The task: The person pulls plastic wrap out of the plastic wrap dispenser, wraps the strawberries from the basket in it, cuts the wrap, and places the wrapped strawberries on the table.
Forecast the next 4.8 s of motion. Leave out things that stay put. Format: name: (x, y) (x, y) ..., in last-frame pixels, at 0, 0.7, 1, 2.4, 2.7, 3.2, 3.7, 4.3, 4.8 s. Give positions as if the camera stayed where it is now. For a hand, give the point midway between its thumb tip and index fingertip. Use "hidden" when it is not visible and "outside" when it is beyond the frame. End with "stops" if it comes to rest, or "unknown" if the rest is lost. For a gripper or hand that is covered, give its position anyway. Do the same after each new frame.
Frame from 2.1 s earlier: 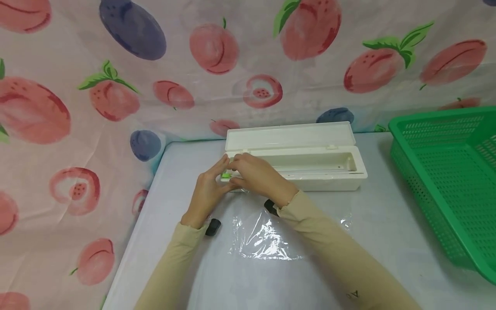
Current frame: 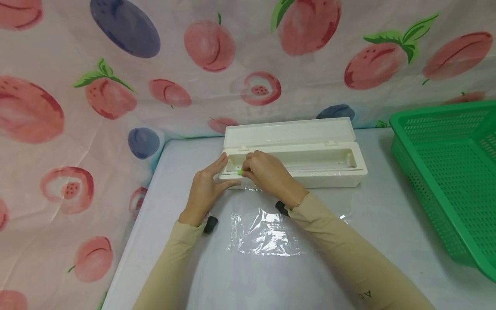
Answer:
green slide cutter: (241, 172) (248, 171) (250, 171) (348, 168) (357, 167) stops
right hand: (244, 175) (251, 175) (254, 174) (351, 170) (359, 170) (361, 170) (360, 170) (357, 170) (356, 171)

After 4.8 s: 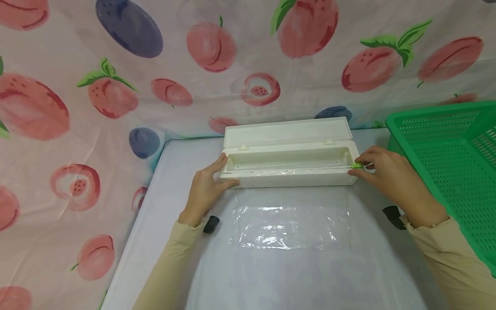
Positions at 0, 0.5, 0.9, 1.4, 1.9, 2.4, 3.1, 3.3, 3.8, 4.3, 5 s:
right hand: (353, 169) (354, 170) (354, 169) (354, 169) (354, 169) (354, 168) (372, 161) (387, 158) (425, 160) (442, 174) (431, 179)

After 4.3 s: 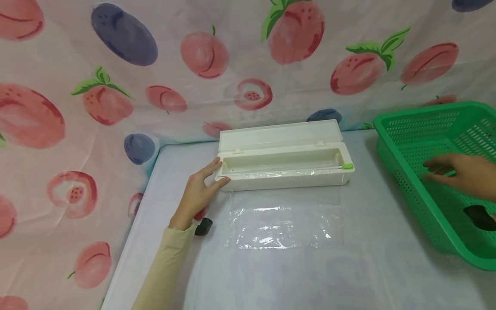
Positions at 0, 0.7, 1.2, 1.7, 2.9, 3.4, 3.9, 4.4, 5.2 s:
red strawberry with green leaves: hidden hidden hidden (419, 172) (385, 150) (318, 191) (291, 211) (284, 219) (285, 227)
right hand: (427, 172) (417, 177) (416, 176) (417, 175) (386, 156) (321, 193) (295, 213) (288, 222) (302, 225)

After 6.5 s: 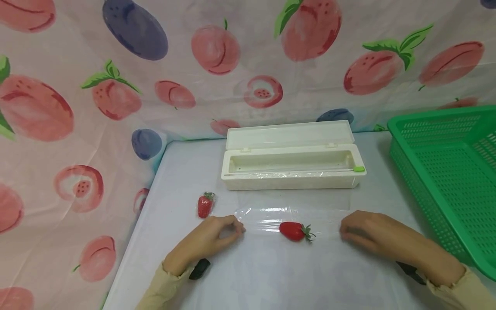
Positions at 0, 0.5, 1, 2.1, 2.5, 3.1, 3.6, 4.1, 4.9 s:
clear plastic wrap sheet: (292, 220) (292, 213) (290, 209) stops
red strawberry with green leaves: (293, 231) (295, 219) (291, 210) stops
left hand: (242, 234) (241, 218) (242, 209) (255, 209) (273, 218) (281, 218) (283, 215) (286, 212) (284, 206)
right hand: (344, 237) (342, 219) (336, 206) (327, 207) (310, 215) (302, 213) (300, 210) (299, 209) (309, 198)

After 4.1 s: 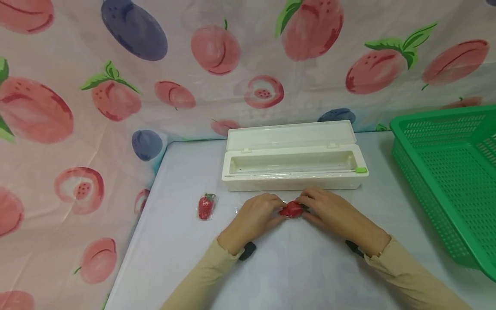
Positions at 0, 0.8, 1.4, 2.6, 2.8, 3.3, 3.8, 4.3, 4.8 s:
green slide cutter: (360, 170) (360, 170) (360, 170) (360, 170) (360, 170) (364, 171) (354, 170) (330, 170) (292, 173)
left hand: (287, 213) (285, 208) (265, 186) (347, 172) (358, 168) (360, 168) (346, 171) (327, 171) (290, 174)
right hand: (301, 210) (311, 199) (348, 176) (355, 172) stops

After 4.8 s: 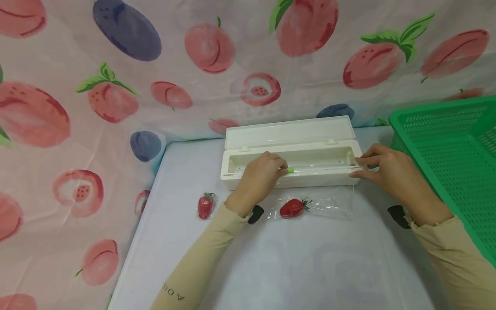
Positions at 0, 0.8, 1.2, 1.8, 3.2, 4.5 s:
green slide cutter: (291, 171) (234, 173) stops
left hand: (288, 171) (235, 175) (232, 174) (233, 173) (293, 208) (295, 214)
right hand: (355, 169) (355, 169) (355, 169) (355, 169) (357, 166) (302, 215)

